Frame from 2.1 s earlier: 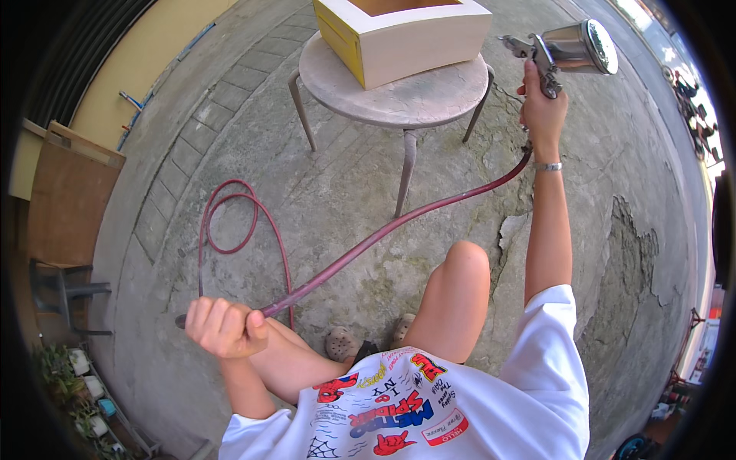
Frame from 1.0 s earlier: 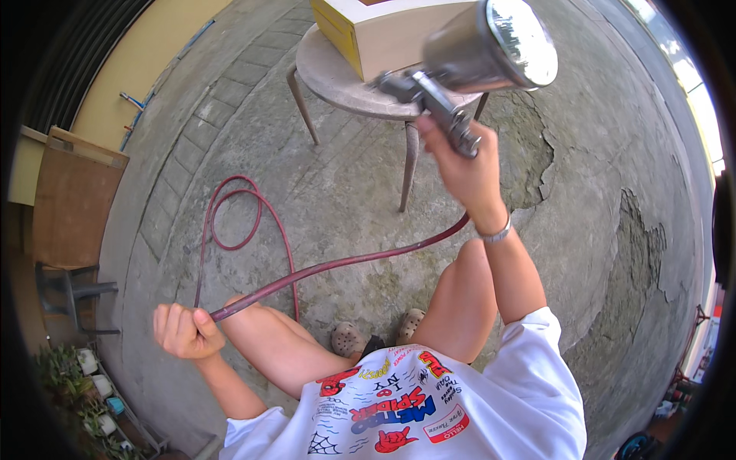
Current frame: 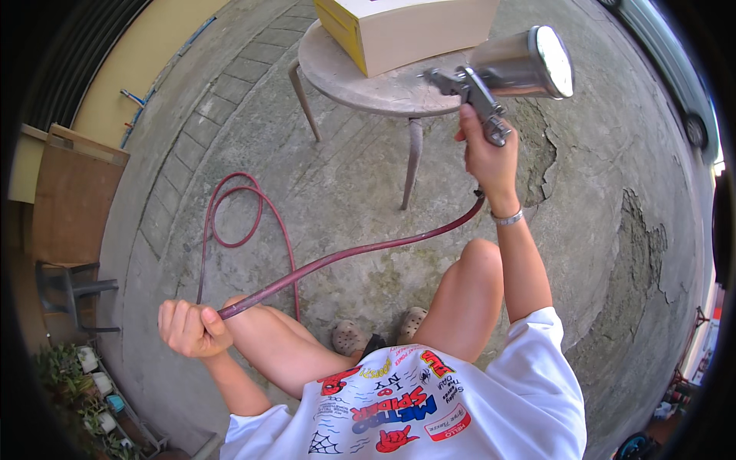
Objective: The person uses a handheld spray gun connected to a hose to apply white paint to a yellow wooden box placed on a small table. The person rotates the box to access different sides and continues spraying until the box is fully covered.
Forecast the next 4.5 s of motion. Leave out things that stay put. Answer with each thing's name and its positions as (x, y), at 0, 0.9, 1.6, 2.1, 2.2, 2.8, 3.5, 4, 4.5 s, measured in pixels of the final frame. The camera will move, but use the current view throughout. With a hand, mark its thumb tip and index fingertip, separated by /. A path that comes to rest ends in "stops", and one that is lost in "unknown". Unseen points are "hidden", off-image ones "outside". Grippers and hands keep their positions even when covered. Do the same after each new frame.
metal spray gun: (497, 80) (550, 66) (526, 79) (442, 92) (429, 96) (537, 62) (495, 77) (462, 150) (514, 204)
red air hose: (333, 258) (365, 248) (351, 249) (322, 264) (319, 268) (357, 249) (335, 250) (308, 270) (339, 262)
left hand: (206, 304)/(205, 321) (272, 302)/(256, 314) (233, 302)/(227, 316) (207, 305)/(207, 321) (202, 305)/(204, 321) (263, 294)/(249, 309) (217, 283)/(212, 307) (243, 236)/(243, 242) (301, 51)/(321, 48)
right hand: (459, 108)/(457, 126) (519, 77)/(516, 103) (495, 96)/(490, 116) (407, 135)/(414, 139) (399, 141)/(407, 146) (505, 79)/(507, 101) (461, 105)/(463, 127) (410, 190)/(425, 180) (467, 216)/(470, 216)

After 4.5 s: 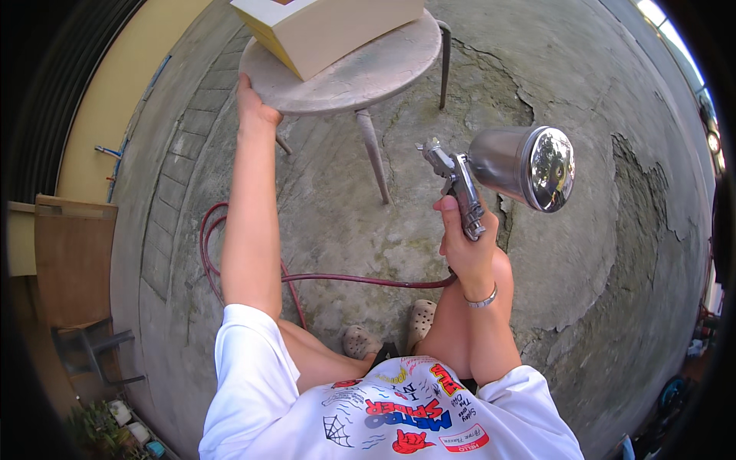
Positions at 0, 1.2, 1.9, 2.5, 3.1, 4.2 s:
metal spray gun: (489, 175) (490, 166) (493, 183) (518, 230) (617, 205) (572, 229)
small round table: (347, 76) (352, 95) (347, 106) (340, 86) stops
yellow and white wooden box: (328, 28) (309, 25) (303, 39) (310, 23) (321, 29) (321, 29)
left hand: (243, 71)/(263, 63) (218, 119)/(230, 120) (247, 112)/(258, 109) (307, 107)/(326, 102) (464, 199)/(459, 186) (428, 232)/(430, 207)
right hand: (440, 199)/(444, 198) (450, 190)/(454, 190) (449, 207)/(455, 204) (474, 252)/(476, 247) (551, 231)/(544, 204) (515, 250)/(514, 229)

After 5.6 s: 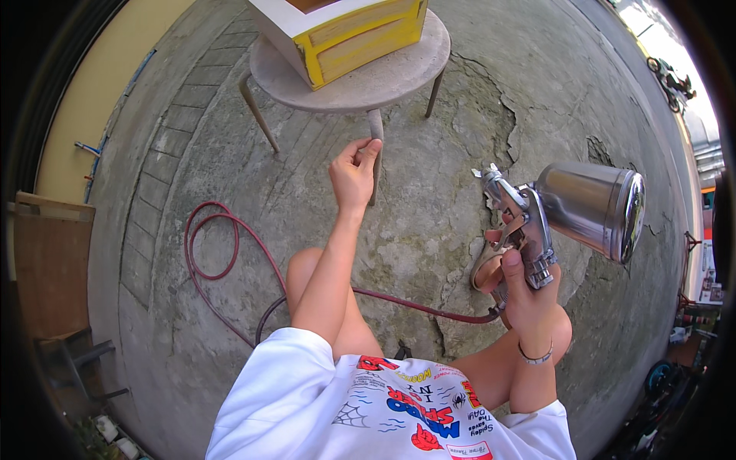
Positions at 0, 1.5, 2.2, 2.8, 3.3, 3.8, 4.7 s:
metal spray gun: (554, 214) (543, 213) (546, 217) (521, 205) (526, 205) (516, 200) (518, 204)
right hand: (507, 247)/(508, 215) (497, 247)/(498, 222) (495, 253)/(498, 225) (475, 245)/(476, 235) (480, 241)/(483, 231) (475, 242)/(483, 228) (476, 243)/(481, 247)

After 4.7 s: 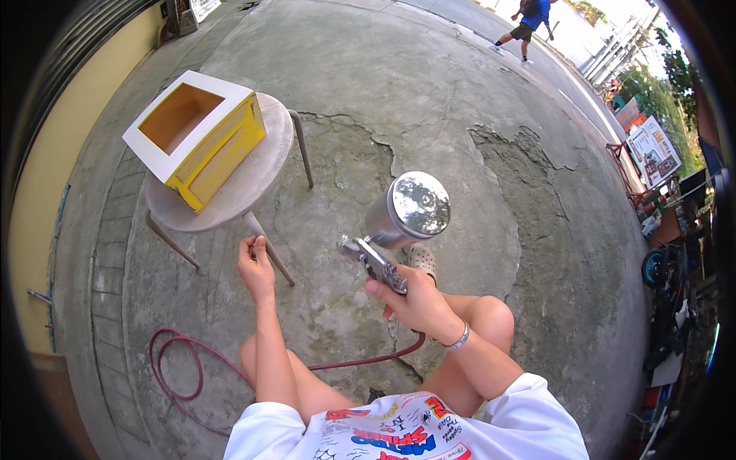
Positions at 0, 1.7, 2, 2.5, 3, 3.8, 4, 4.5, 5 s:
metal spray gun: (389, 236) (406, 241) (399, 243) (413, 236) (405, 231) (397, 230) (408, 209) (464, 182) (448, 190)
red air hose: (333, 366) (333, 366) (333, 366) (333, 366) (336, 339) (282, 450) (289, 458) outside outside
left hand: (260, 234)/(257, 243) (274, 233)/(271, 242) (270, 231)/(269, 239) (302, 234)/(299, 238) (342, 275)/(339, 278) outside outside outside outside
right hand: (364, 285)/(375, 285) (390, 287)/(395, 292) (385, 290)/(395, 294) (396, 285)/(405, 290) (382, 278)/(383, 263) (412, 297)/(396, 272) (421, 270)/(402, 242) (465, 252)/(451, 220) (453, 271)/(432, 231)

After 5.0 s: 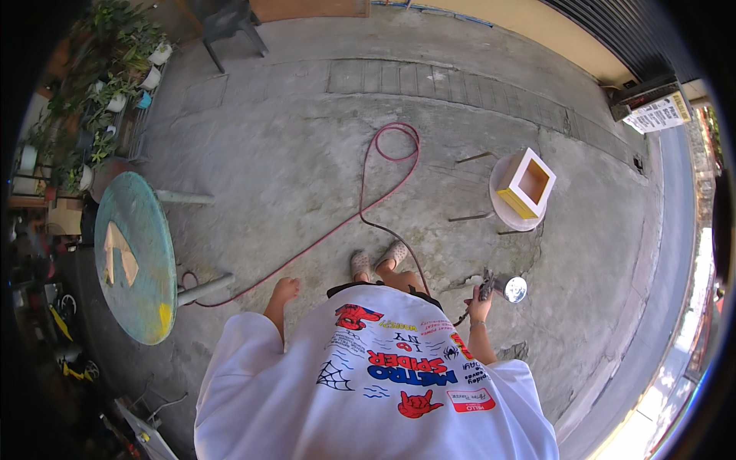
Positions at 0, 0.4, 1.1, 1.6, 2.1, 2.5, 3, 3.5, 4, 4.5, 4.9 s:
metal spray gun: (500, 286) (491, 252) (473, 247) (486, 252) (484, 241) (475, 247) (468, 213) (502, 187) (553, 278) (528, 286) (531, 293)
red air hose: (363, 219) (373, 221) (369, 220) (353, 203) (344, 187) (347, 187) (387, 185) (410, 184) (392, 237) (406, 217) (435, 225)
left hand: (300, 277)/(299, 287) (293, 296)/(296, 304) (280, 264)/(281, 273) (296, 162)/(292, 170) (277, 169)/(275, 177) (285, 157)/(282, 166) (315, 159)/(310, 167) (440, 264)/(450, 257) (383, 206)/(373, 196) (420, 168)/(409, 166) (457, 186)/(450, 183)
right hand: (476, 286)/(486, 283) (471, 256)/(480, 251) (454, 254)/(462, 251) (460, 252)/(471, 252) (457, 236)/(469, 238) (448, 248)/(456, 248) (445, 210)/(457, 210) (474, 185)/(487, 183) (533, 262)/(532, 267) (508, 273)/(504, 279) (517, 282)/(510, 284)

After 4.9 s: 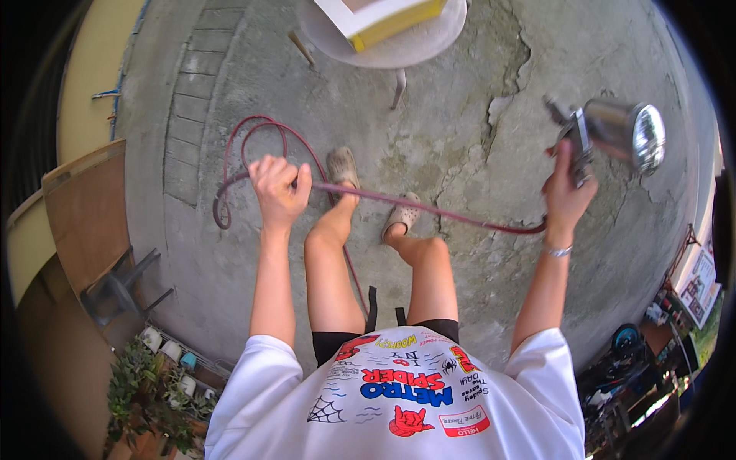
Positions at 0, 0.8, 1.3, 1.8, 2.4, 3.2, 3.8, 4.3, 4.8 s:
metal spray gun: (597, 136) (575, 93) (495, 66) (413, 84) (478, 47) (481, 57) (407, 82) (494, 38) (501, 50)
red air hose: (374, 195) (374, 133) (355, 148) (332, 170) (355, 148) (345, 148) (331, 158) (351, 137) (348, 141)
left hand: (306, 166)/(295, 184) (326, 113)/(311, 126) (292, 130)/(282, 149) (271, 139)/(265, 160) (300, 139)/(292, 154) (289, 134)/(282, 149) (274, 133)/(269, 147) (298, 136)/(288, 149) (291, 137)/(282, 151)
right hand: (559, 142)/(552, 150) (554, 88)/(546, 91) (465, 75)/(465, 84) (384, 117)/(393, 117) (447, 60)/(455, 71) (450, 68)/(449, 75) (377, 114)/(386, 113) (464, 47)/(467, 57) (469, 56)/(466, 65)

